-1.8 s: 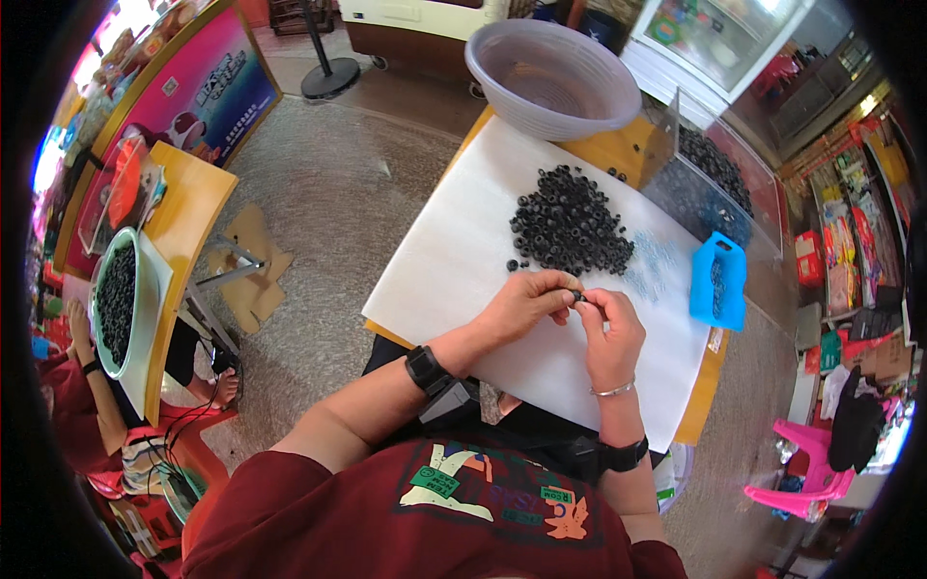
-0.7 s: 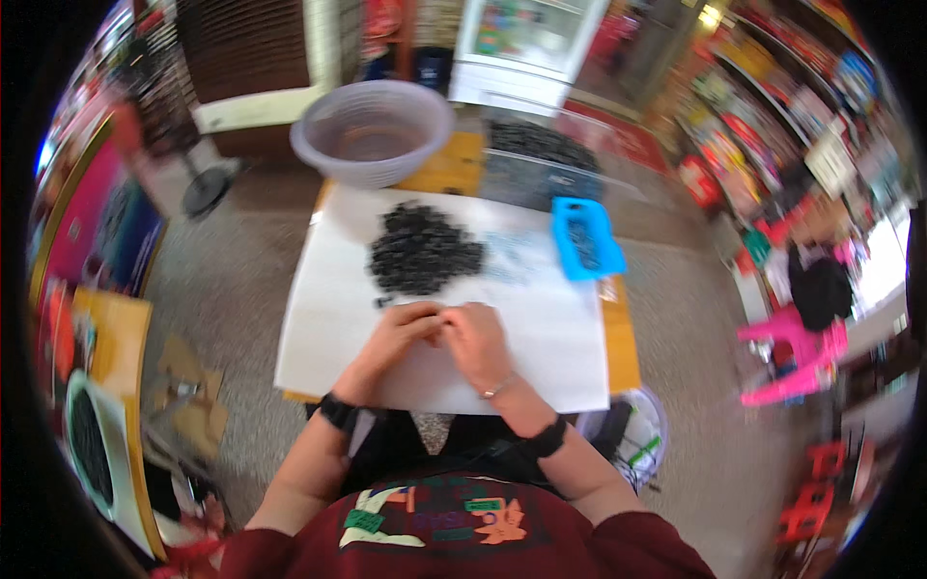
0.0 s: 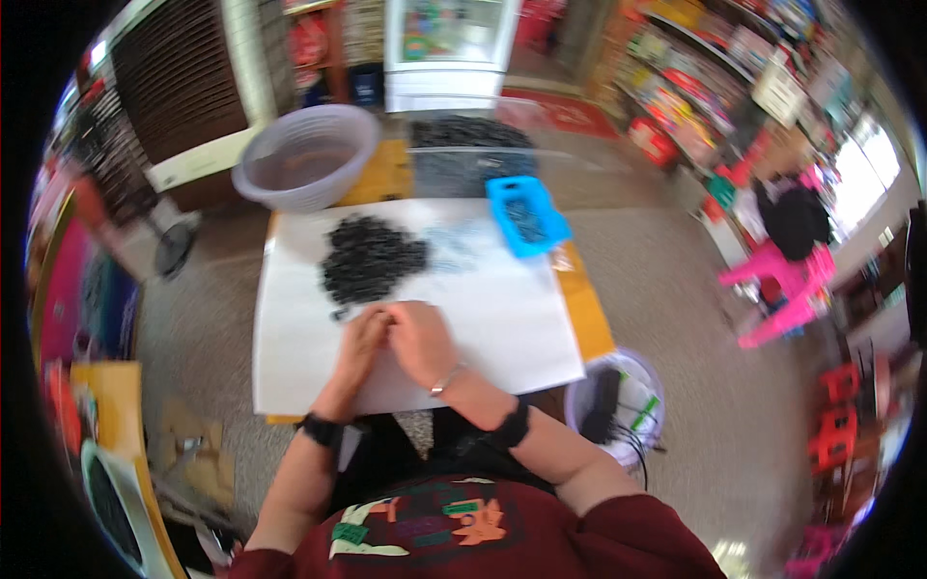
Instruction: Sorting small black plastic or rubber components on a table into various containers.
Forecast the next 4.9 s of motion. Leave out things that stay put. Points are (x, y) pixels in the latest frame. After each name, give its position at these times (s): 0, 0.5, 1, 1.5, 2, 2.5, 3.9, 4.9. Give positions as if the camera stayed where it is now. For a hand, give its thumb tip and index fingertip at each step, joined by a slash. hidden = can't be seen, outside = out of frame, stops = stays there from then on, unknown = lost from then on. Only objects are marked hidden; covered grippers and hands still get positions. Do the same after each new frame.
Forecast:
lavender plastic colander basket: (306, 156) (306, 156) (299, 139) (574, 141) (698, 449) (674, 490) (717, 359) (523, 155)
left hand: (387, 312)/(398, 312) (393, 312)/(407, 314) (399, 319)/(410, 322) (391, 310)/(404, 315) (389, 313)/(400, 319) (393, 312)/(404, 317) (397, 296)/(410, 294) (412, 301)/(418, 299)
right hand: (397, 324)/(392, 313) (358, 192)/(371, 179) (342, 162)/(345, 164) (635, 238)/(629, 232) (683, 465)/(676, 461) (655, 497)/(648, 496) (616, 327)/(612, 323) (632, 237)/(626, 231)

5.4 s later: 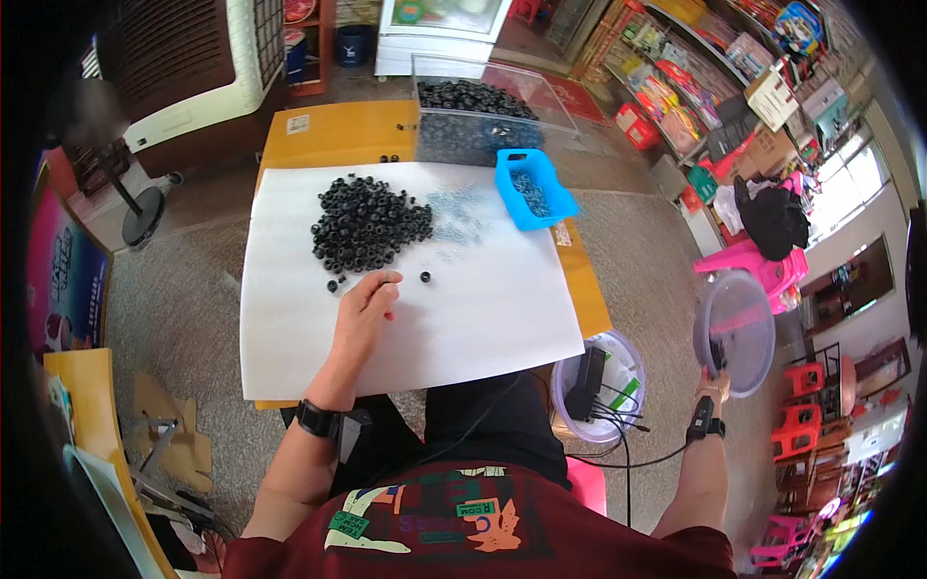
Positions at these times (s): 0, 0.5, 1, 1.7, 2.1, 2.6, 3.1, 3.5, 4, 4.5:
lavender plastic colander basket: (734, 333) (712, 480) (703, 490) (707, 475) (707, 476) hidden hidden hidden hidden hidden
round black plastic cap: hidden hidden hidden (367, 270) (369, 270) hidden hidden hidden (382, 272) (389, 266)
left hand: (394, 287)/(401, 281) (377, 281)/(389, 281) (387, 279)/(393, 270) (375, 271)/(378, 260) (373, 272)/(379, 262) (384, 272)/(393, 265) (400, 270)/(410, 267) (399, 271)/(408, 269) (382, 274)/(393, 264) (381, 268)/(399, 257)
right hand: (724, 369)/(723, 368) (703, 480)/(702, 480) (698, 391)/(697, 390) (699, 359)/(698, 357) (708, 365)/(708, 363) (683, 328)/(682, 325) (638, 290)/(637, 287) (679, 317)/(678, 314) (708, 344)/(707, 340) (575, 280)/(571, 273)

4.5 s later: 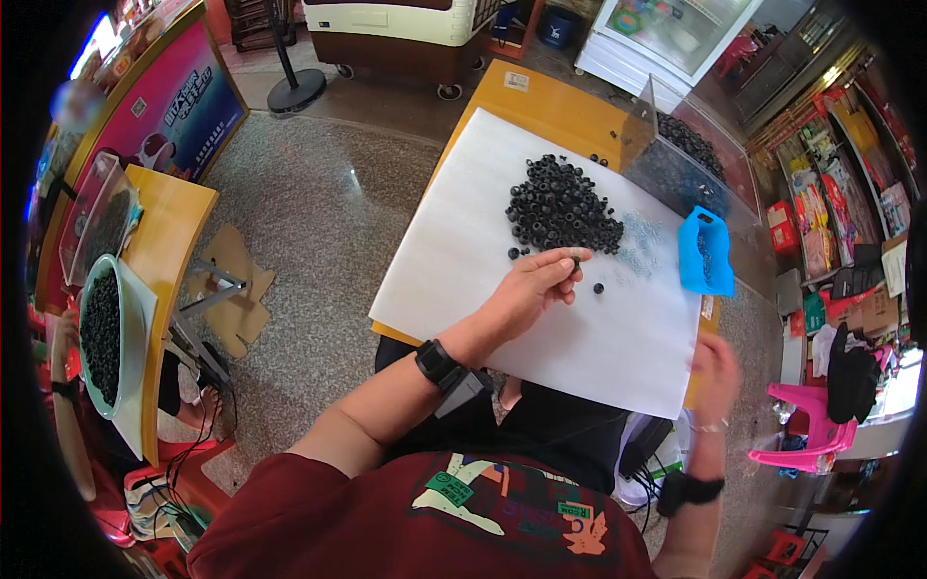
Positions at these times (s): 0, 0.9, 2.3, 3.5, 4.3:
round black plastic cap: (598, 288) hidden (594, 290) (570, 274) (574, 279)
left hand: (569, 262)/(586, 259) (567, 265)/(576, 269) (561, 270)/(569, 272) (565, 272)/(573, 268) (571, 280)/(578, 279)
right hand: (704, 354)/(703, 345) (579, 281)/(584, 262) (591, 300)/(595, 288) (600, 281)/(601, 272) (578, 283)/(584, 274)

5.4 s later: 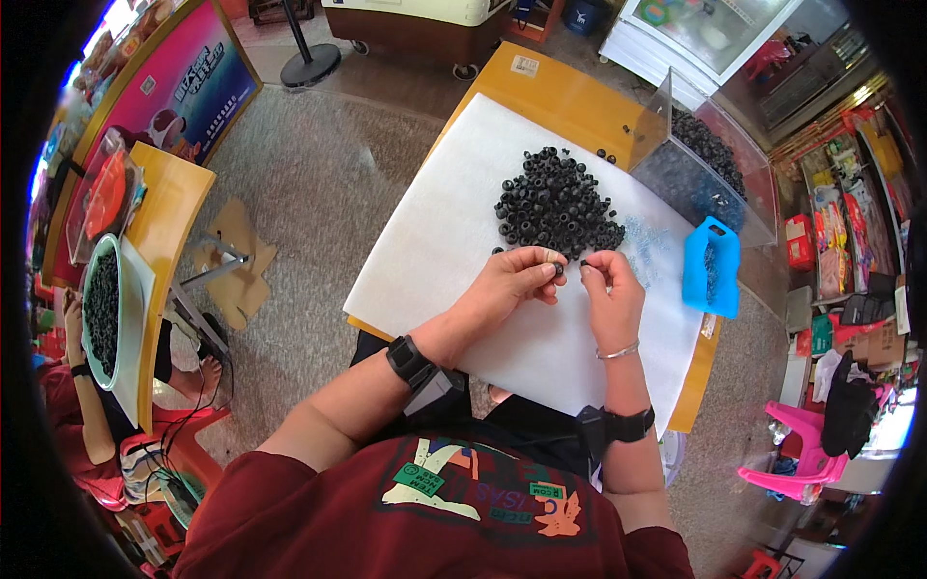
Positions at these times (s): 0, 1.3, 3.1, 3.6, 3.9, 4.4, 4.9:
round black plastic cap: hidden hidden hidden (580, 238) (564, 272) (551, 269) (561, 275)
left hand: (550, 267)/(563, 264) (556, 278)/(566, 283) (555, 282)/(564, 278) (551, 276)/(560, 271) (555, 270)/(565, 265) (546, 266)/(560, 264) (554, 273)/(568, 268)
right hand: (588, 270)/(590, 264) (568, 289)/(569, 277) (598, 239)/(602, 228) (579, 248)/(585, 231) (570, 284)/(581, 254) (632, 298)/(636, 292) (592, 294)/(593, 287)

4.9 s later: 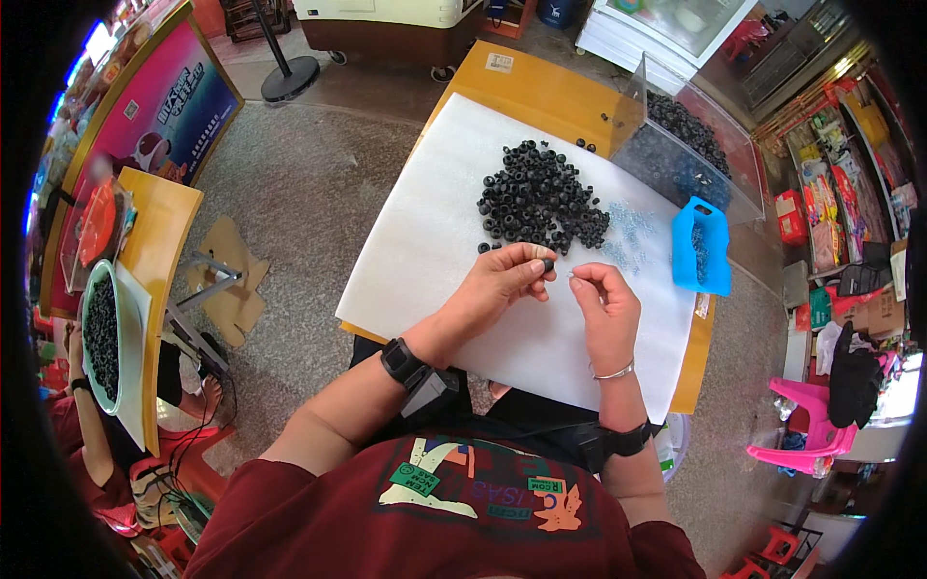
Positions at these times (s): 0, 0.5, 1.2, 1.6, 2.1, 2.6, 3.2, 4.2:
round black plastic cap: (547, 265) (550, 264) (552, 270) (556, 282) (534, 249) (545, 263) (548, 270) hidden
left hand: (540, 263)/(554, 258) (542, 265)/(554, 255) (541, 264)/(557, 261) (549, 281)/(561, 280) (526, 245)/(537, 241) (537, 261)/(547, 257) (542, 268)/(554, 266) (550, 279)/(558, 282)
right hand: (580, 281)/(580, 274) (573, 278)/(576, 270) (569, 279)/(567, 272) (566, 285)/(572, 275) (588, 267)/(593, 268) (570, 263)/(574, 258) (565, 274)/(560, 257) (561, 287)/(560, 277)

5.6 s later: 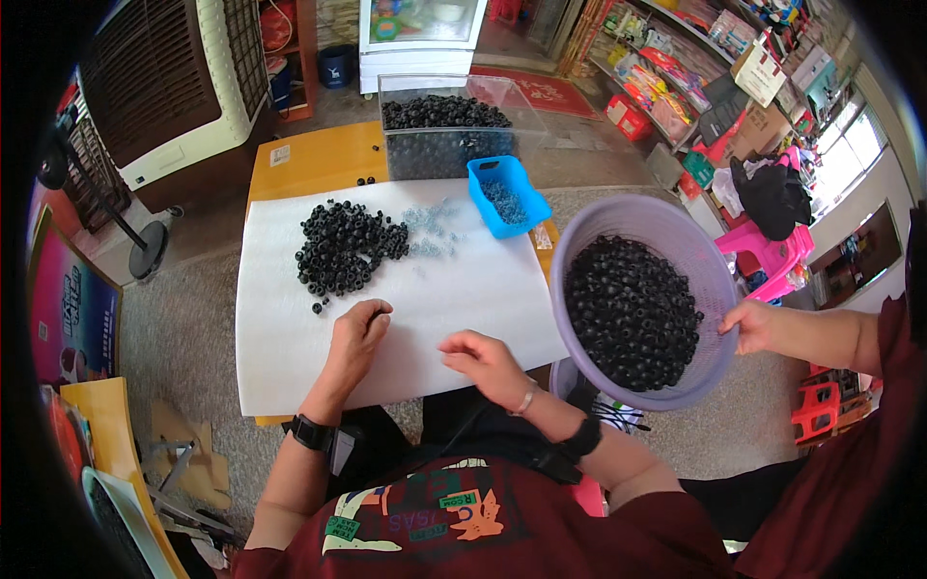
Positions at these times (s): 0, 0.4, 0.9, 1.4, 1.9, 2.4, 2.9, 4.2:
lavender plastic colander basket: (645, 303) (602, 307) (510, 337) (443, 333) (433, 325) (289, 175) (277, 146) (286, 147)
left hand: (385, 318)/(388, 312) (373, 315)/(372, 305) (376, 309)/(375, 301) (369, 314)/(370, 303) (375, 323)/(373, 310) (382, 315)/(376, 303) (386, 319)/(383, 309) (378, 305)/(389, 303)
right hand: (448, 362)/(443, 349) (631, 387)/(609, 373) (592, 405)/(580, 381) (549, 395)/(539, 370) (553, 386)/(539, 357) (401, 208)/(397, 195) (331, 155)/(333, 164) (391, 306)/(383, 294)

